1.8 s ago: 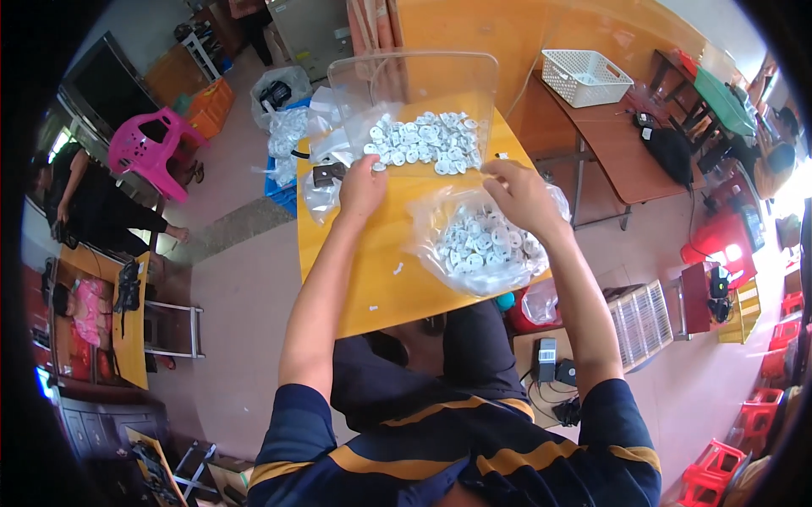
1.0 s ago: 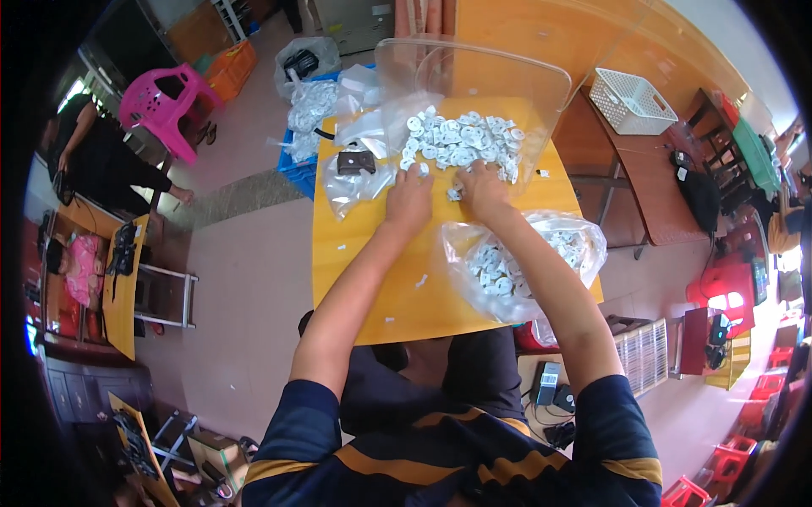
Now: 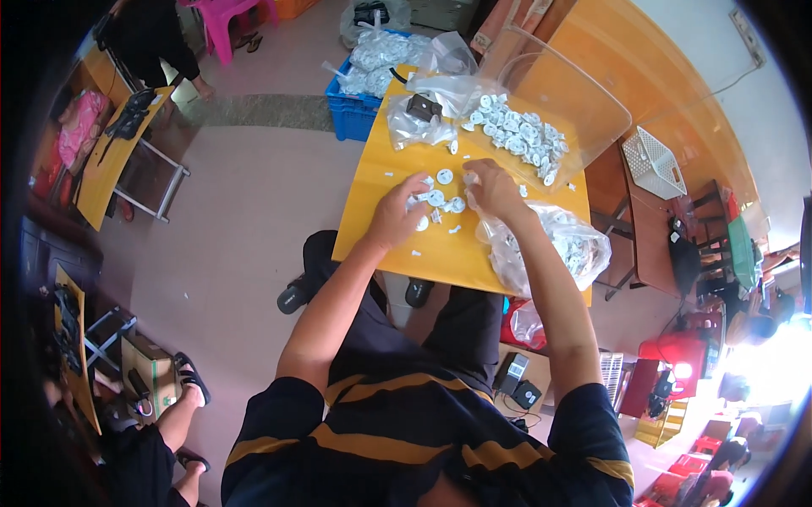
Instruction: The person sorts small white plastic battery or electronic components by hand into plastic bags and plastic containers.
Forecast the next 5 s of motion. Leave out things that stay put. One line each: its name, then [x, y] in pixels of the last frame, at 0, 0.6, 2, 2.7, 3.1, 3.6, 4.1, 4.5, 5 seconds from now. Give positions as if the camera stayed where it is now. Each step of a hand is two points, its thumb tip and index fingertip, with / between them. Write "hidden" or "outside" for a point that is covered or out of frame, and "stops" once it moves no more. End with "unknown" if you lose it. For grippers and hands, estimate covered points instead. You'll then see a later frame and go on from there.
handful of white round components: [426, 204] [421, 212] [421, 212] [421, 218] [414, 227] [414, 227] [414, 227] [417, 233] [418, 234]
left hand: [424, 204]/[423, 175] [404, 189]/[415, 173] [405, 184]/[417, 175] [416, 193]/[427, 188] [415, 194]/[427, 190] [408, 188]/[421, 186] [410, 187]/[421, 184] [433, 242]/[429, 212] [431, 251]/[429, 215]
right hand: [473, 187]/[466, 167] [441, 227]/[446, 199] [452, 224]/[446, 214] [453, 224]/[447, 216] [465, 220]/[460, 207] [493, 205]/[497, 184] [475, 211]/[479, 187] [470, 196]/[468, 170] [462, 198]/[465, 181]

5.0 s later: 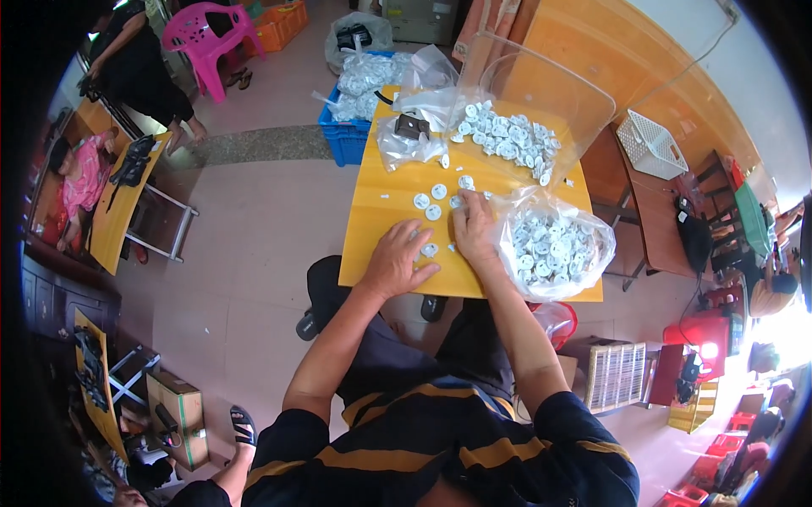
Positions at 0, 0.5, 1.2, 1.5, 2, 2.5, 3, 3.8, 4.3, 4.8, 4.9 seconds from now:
handful of white round components: [421, 251] [424, 246] [442, 246] [426, 239] [532, 223] hidden hidden hidden hidden hidden hidden
handful of white round components: [455, 200] [429, 198] [448, 180] [533, 158] hidden hidden hidden hidden hidden hidden hidden
handful of white round components: hidden hidden hidden hidden hidden hidden [483, 123] [474, 181] [457, 198] [439, 206] [437, 209]
left hand: [435, 266]/[429, 231] [439, 268]/[440, 239] [449, 254]/[444, 241] [434, 243]/[432, 233] [546, 196]/[552, 201] [547, 195]/[550, 192] [486, 149]/[486, 126] [471, 197]/[478, 178] [420, 185]/[424, 176] [399, 203]/[406, 184] [408, 213]/[412, 191]
right hand: [461, 210]/[462, 193] [421, 209]/[424, 190] [444, 182]/[443, 167] [544, 168]/[531, 140] [537, 219]/[536, 207] [563, 237]/[568, 218] [453, 296]/[451, 283] [431, 301]/[429, 288] [466, 225]/[483, 203] [449, 214]/[448, 190] [446, 217]/[443, 192]

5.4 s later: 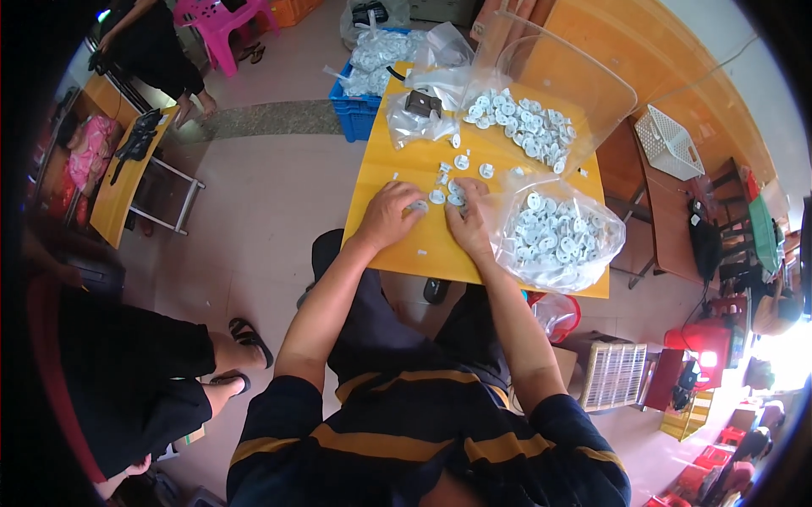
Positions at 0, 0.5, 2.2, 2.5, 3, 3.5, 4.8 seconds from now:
handful of white round components: [449, 195] [451, 205] [454, 212] [452, 212] [439, 177] [578, 223] hidden
left hand: [421, 215]/[424, 197] [427, 222]/[433, 191] [453, 223]/[459, 194] [452, 219]/[454, 201] [442, 180]/[437, 177] [583, 232]/[576, 231] [454, 193]/[453, 163]
right hand: [451, 205]/[458, 181] [462, 218]/[464, 192] [467, 220]/[471, 211] [466, 221]/[469, 209] [466, 219]/[467, 207] [447, 222]/[450, 203] [490, 180]/[493, 167]

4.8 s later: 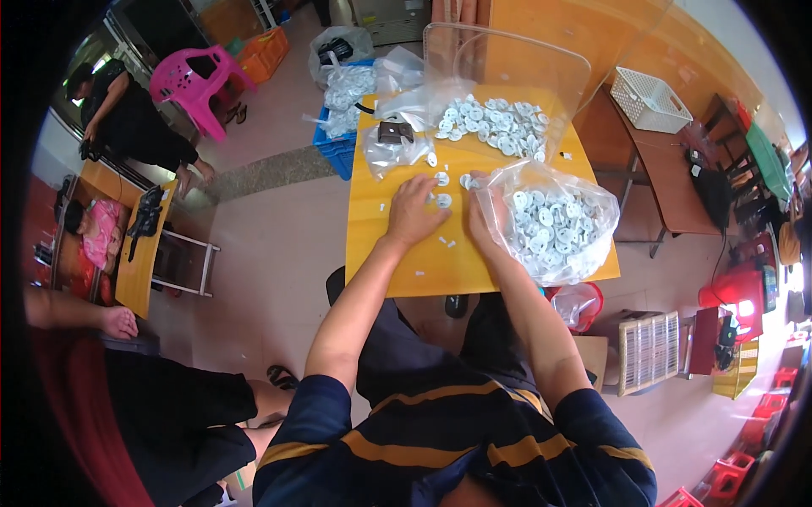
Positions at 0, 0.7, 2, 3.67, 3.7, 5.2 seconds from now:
handful of white round components: [441, 191] [446, 192] [567, 221] hidden hidden hidden
handful of white round components: hidden hidden hidden [473, 142] [473, 147] [446, 220]
left hand: [444, 210]/[436, 181] [454, 208]/[443, 170] [571, 238]/[570, 219] [485, 139]/[476, 123] [483, 142]/[474, 126] [414, 232]/[426, 200]
right hand: [475, 189]/[474, 175] [486, 174]/[491, 163] [459, 196]/[458, 195] [466, 196]/[468, 180] [466, 197]/[468, 180] [473, 224]/[467, 203]

